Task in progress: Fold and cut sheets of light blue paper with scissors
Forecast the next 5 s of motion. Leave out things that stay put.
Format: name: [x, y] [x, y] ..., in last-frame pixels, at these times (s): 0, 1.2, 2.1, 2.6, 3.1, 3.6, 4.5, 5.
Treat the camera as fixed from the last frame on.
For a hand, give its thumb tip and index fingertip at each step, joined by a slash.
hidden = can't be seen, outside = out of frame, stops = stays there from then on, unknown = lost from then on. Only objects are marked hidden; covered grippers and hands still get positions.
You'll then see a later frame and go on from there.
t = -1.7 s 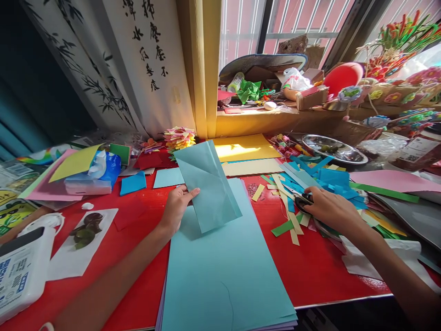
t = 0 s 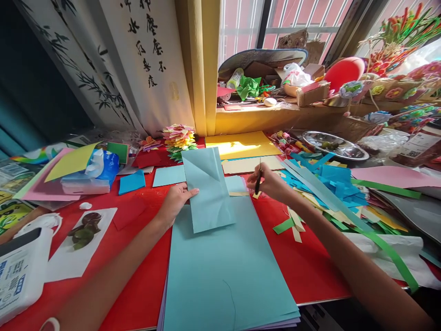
black-handled scissors: [258, 178] [284, 159] [264, 179] [263, 174] [234, 204] [237, 202] [234, 201] [234, 201]
folded light blue paper: [208, 189] [210, 192] [232, 186] [205, 157] [178, 140] [182, 140] [179, 139] [182, 142]
left hand: [201, 190]/[200, 189] [204, 192]/[201, 193] [229, 216]/[223, 188] [210, 193]/[207, 174] [199, 183]/[191, 162] [203, 188]/[197, 167] stops
right hand: [251, 185]/[260, 175] [271, 164]/[276, 157] [250, 180]/[251, 176] [253, 171]/[244, 172] [225, 211]/[219, 210] [227, 208]/[220, 206] [225, 208]/[231, 217] [225, 207]/[233, 217]

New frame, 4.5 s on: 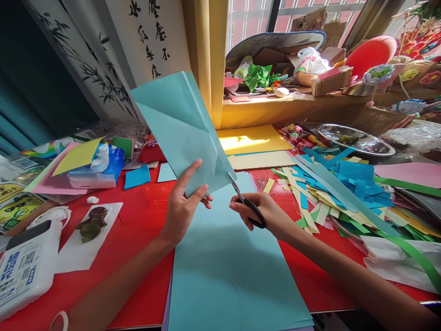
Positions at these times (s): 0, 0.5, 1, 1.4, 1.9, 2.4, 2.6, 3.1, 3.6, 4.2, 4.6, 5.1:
black-handled scissors: [244, 200] [244, 200] [245, 200] [245, 199] [247, 197] [248, 196] [249, 195] [250, 195] [250, 195] [277, 170] [280, 171] [261, 184]
folded light blue paper: [183, 131] [187, 134] [190, 137] [196, 144] [201, 147] [205, 151] [207, 152] [209, 155] [211, 156] [236, 173] [240, 181] [228, 195]
left hand: [207, 185]/[201, 161] [210, 186]/[203, 162] [213, 189]/[206, 164] [216, 191]/[208, 167] [219, 193]/[212, 170] [222, 195]/[214, 173] [223, 197]/[216, 174] [224, 199]/[218, 176] [223, 198]/[216, 175] [234, 212]/[233, 188] [232, 205]/[215, 171] [225, 200]/[226, 197]
right hand: [232, 207]/[238, 216] [233, 205]/[241, 216] [233, 203]/[243, 216] [234, 201]/[244, 216] [235, 199]/[249, 216] [235, 199]/[250, 216] [236, 198]/[249, 216] [236, 199]/[251, 214] [238, 195]/[247, 212] [259, 174]/[258, 166] [260, 176]/[264, 156] [246, 188]/[250, 167]

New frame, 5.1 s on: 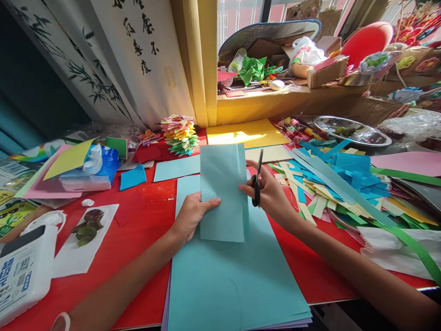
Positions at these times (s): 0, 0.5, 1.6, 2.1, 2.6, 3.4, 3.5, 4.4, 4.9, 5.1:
black-handled scissors: [257, 180] [244, 198] [240, 198] [247, 202] [244, 187] [248, 186] [250, 186] [250, 185] [244, 196] [244, 196]
folded light blue paper: [224, 192] [197, 166] [202, 170] [194, 165] [204, 170] [207, 176] [208, 176] [207, 165] [189, 158] [189, 159]
left hand: [221, 198]/[222, 194] [200, 182]/[182, 196] [207, 184]/[208, 183] [200, 181]/[198, 181] [205, 187]/[202, 193] [207, 185]/[204, 177] [208, 187]/[206, 182] [221, 195]/[221, 190] [210, 186]/[207, 182] [211, 187]/[209, 182]
right hand: [242, 185]/[245, 163] [232, 202]/[238, 211] [229, 207]/[236, 212] [237, 206]/[235, 213] [231, 198]/[231, 179] [233, 199]/[232, 177] [234, 198]/[233, 177] [236, 192]/[237, 176] [234, 201]/[245, 211] [233, 202]/[247, 214]

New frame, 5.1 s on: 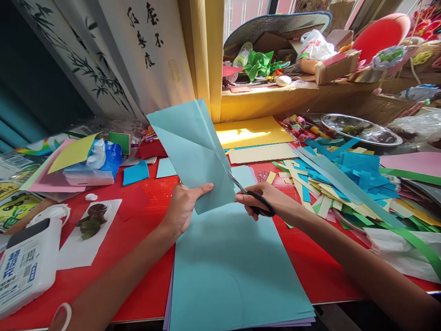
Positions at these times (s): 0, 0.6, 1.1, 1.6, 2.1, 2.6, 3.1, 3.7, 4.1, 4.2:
folded light blue paper: [194, 154] [207, 166] [206, 167] [207, 169] [209, 172] [212, 174] [218, 179] [221, 182] [225, 186] [225, 186]
left hand: [216, 184]/[213, 179] [225, 197]/[221, 201] [225, 194]/[222, 201] [225, 196]/[224, 200] [227, 198]/[223, 201] [228, 203]/[223, 210] [235, 206]/[232, 203] [236, 208]/[233, 208] [237, 213]/[234, 216] [238, 213]/[235, 217]
right hand: [237, 200]/[251, 212] [233, 197]/[252, 207] [232, 198]/[250, 206] [233, 199]/[251, 206] [234, 199]/[252, 206] [234, 196]/[255, 205] [235, 195]/[258, 202] [237, 192]/[258, 201] stops

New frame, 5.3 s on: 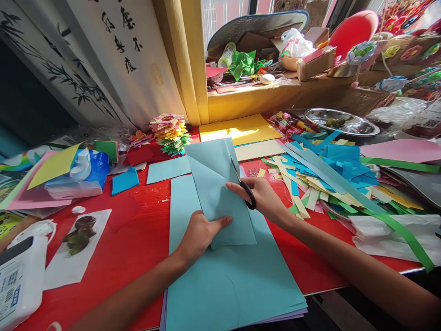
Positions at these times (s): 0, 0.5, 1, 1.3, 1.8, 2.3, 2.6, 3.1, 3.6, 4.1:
black-handled scissors: [242, 184] [244, 181] [246, 179] [248, 178] [251, 177] [253, 176] [255, 173] [258, 168] [275, 158] [275, 170]
folded light blue paper: [220, 192] [222, 193] [224, 192] [224, 193] [226, 194] [227, 195] [229, 198] [231, 198] [222, 190] [228, 194]
left hand: [233, 219]/[232, 215] [235, 218]/[234, 210] [237, 219]/[236, 213] [238, 219]/[236, 213] [239, 221]/[239, 215] [241, 225]/[241, 219] [241, 226]/[242, 221] [241, 226]/[241, 219] [236, 219]/[230, 214] [236, 219]/[237, 211]
right hand: [229, 187]/[252, 194] [231, 183]/[253, 193] [232, 182]/[254, 192] [234, 182]/[256, 191] [236, 179]/[259, 189] [239, 175]/[262, 187] [241, 172]/[264, 185] [247, 168]/[263, 185] [272, 165]/[280, 148] [240, 171]/[234, 177]

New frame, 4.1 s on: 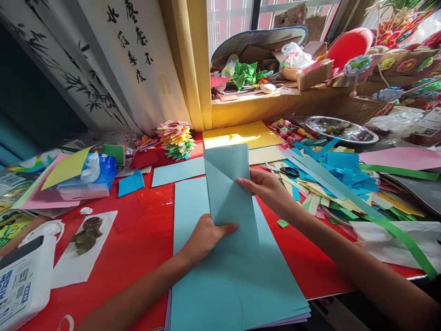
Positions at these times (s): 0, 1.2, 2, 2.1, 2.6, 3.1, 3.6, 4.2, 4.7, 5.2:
folded light blue paper: [232, 198] [227, 223] [229, 224] [229, 224] [232, 224] [242, 233] [241, 234] [237, 229] [230, 232] [229, 240]
left hand: [239, 221]/[239, 215] [201, 185]/[199, 180] [199, 183]/[198, 179] [198, 183]/[197, 178] [198, 185]/[197, 183] [154, 173]/[148, 173] [157, 180]/[152, 180] [163, 176]/[157, 177] [198, 187]/[196, 193] [201, 188]/[207, 182]
right hand: [243, 175]/[237, 182] [229, 198]/[226, 202] [229, 197]/[230, 205] [228, 197]/[230, 205] [231, 191]/[243, 202] [231, 196]/[242, 206] [230, 197]/[242, 206] [231, 194]/[239, 204] [230, 192]/[230, 189] [227, 195]/[237, 204]

